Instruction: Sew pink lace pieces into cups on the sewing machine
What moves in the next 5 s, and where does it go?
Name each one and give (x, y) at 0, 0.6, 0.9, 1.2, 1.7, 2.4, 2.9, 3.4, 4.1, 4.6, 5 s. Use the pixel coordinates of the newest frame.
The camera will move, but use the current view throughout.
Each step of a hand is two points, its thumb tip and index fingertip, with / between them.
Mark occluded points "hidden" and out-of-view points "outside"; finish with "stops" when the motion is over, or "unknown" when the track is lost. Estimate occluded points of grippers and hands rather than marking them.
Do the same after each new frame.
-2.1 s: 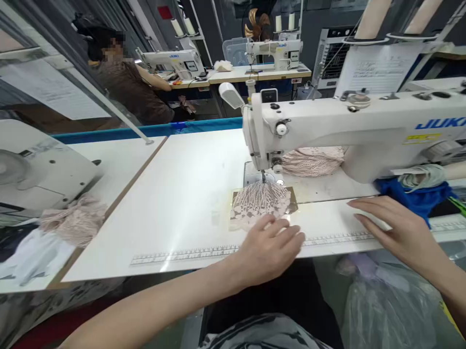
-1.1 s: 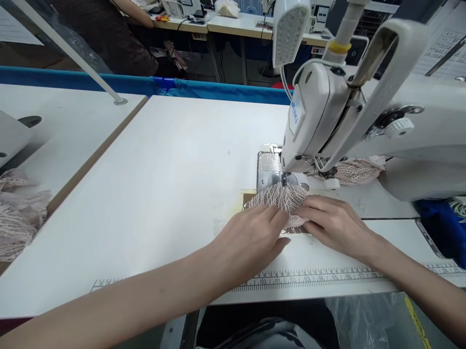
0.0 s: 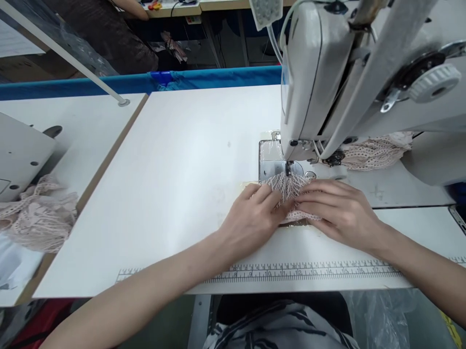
pink lace cup piece: (290, 196) (290, 191) (291, 190) (290, 191) (290, 183) (288, 184) (294, 180) (296, 178) (293, 185) (288, 186) (287, 185)
left hand: (284, 206)/(287, 203) (281, 215)/(295, 201) (281, 213)/(294, 200) (279, 210)/(292, 199) (277, 200)/(290, 189) (272, 202)/(287, 192) (282, 189)/(285, 194) (284, 181)/(288, 177) (292, 204)/(296, 207) (282, 215)/(296, 201) (281, 214)/(296, 200)
right hand: (306, 210)/(297, 209) (307, 210)/(295, 211) (307, 210)/(295, 211) (306, 208)/(295, 209) (306, 199)/(295, 199) (307, 198)/(297, 199) (313, 178)/(304, 177) (314, 177)/(304, 176) (309, 194)/(298, 195) (306, 206)/(296, 208) (306, 205)/(296, 209)

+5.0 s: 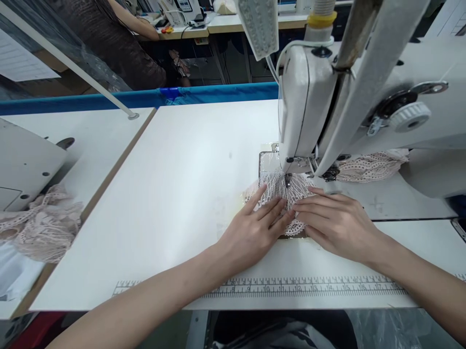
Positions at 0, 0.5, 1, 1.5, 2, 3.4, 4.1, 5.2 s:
pink lace cup piece: (287, 197) (287, 193) (282, 181) (281, 183) (275, 173) (272, 167) (267, 175) (293, 219)
left hand: (281, 226)/(296, 212) (280, 214)/(295, 203) (282, 205)/(294, 192) (280, 218)/(292, 207) (282, 207)/(292, 195) (286, 205)/(290, 190) (281, 204)/(274, 190) (285, 211)/(292, 198)
right hand: (305, 218)/(296, 221) (306, 209)/(296, 210) (304, 198)/(295, 194) (300, 209)/(294, 207) (299, 197)/(293, 192) (308, 197)/(293, 188) (313, 198)/(294, 189) (303, 202)/(296, 185)

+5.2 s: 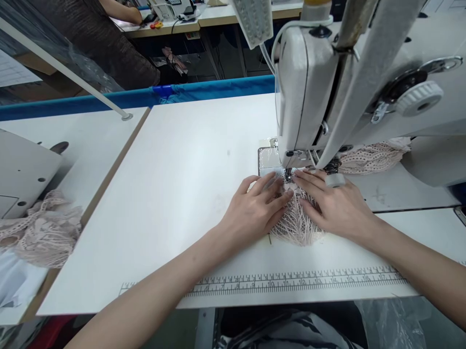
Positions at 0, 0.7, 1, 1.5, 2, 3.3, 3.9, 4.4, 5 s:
pink lace cup piece: (295, 214) (297, 213) (297, 212) (297, 202) (297, 199) (294, 196) (290, 193) (287, 186) (281, 172)
left hand: (286, 207)/(293, 194) (287, 210)/(293, 194) (287, 208)/(293, 192) (298, 242)/(294, 217) (298, 230)/(296, 198) (291, 216)/(292, 195) (290, 220)/(292, 201) (292, 216)/(292, 194) (291, 214)/(290, 190)
right hand: (304, 197)/(296, 180) (302, 197)/(297, 186) (302, 196)/(297, 182) (305, 210)/(298, 204) (314, 205)/(296, 209) (318, 201)/(294, 201) (307, 203)/(293, 200) (306, 198)/(292, 194) (308, 196)/(293, 190)

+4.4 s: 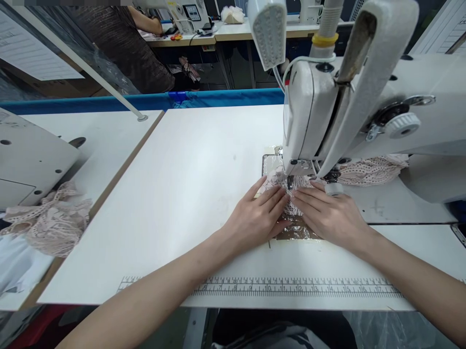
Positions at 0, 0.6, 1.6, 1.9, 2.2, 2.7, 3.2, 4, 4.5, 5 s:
pink lace cup piece: (288, 192) (284, 179) (280, 175) (276, 171) (274, 169) (273, 174) (275, 241) (278, 236) (273, 230) (277, 230)
left hand: (292, 222)/(293, 200) (291, 220)/(291, 197) (289, 214)/(288, 192) (289, 208)/(287, 187) (290, 209)/(287, 187) (280, 203)/(275, 194) (278, 216)/(272, 214) (282, 220)/(289, 218) (280, 206)/(274, 214) (291, 219)/(285, 215)
right hand: (306, 205)/(293, 201) (308, 203)/(294, 197) (307, 203)/(294, 195) (306, 201)/(294, 192) (310, 195)/(301, 183) (316, 193)/(304, 183) (313, 198)/(298, 191) (296, 216)/(293, 211) (295, 221)/(296, 221) (298, 222)/(297, 218)

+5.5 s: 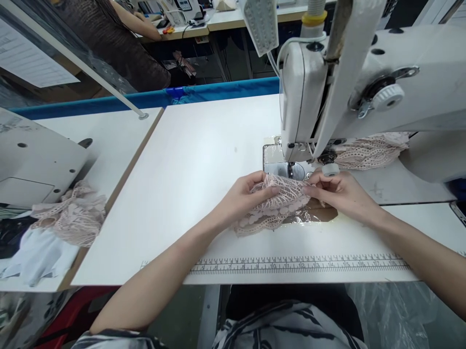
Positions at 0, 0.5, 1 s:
left hand: (282, 188)/(276, 191) (268, 179)/(274, 185) (264, 169)/(268, 177)

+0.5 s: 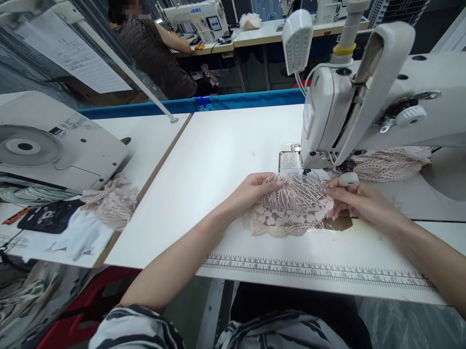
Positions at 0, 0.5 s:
left hand: (287, 182)/(290, 188) (282, 173)/(285, 181)

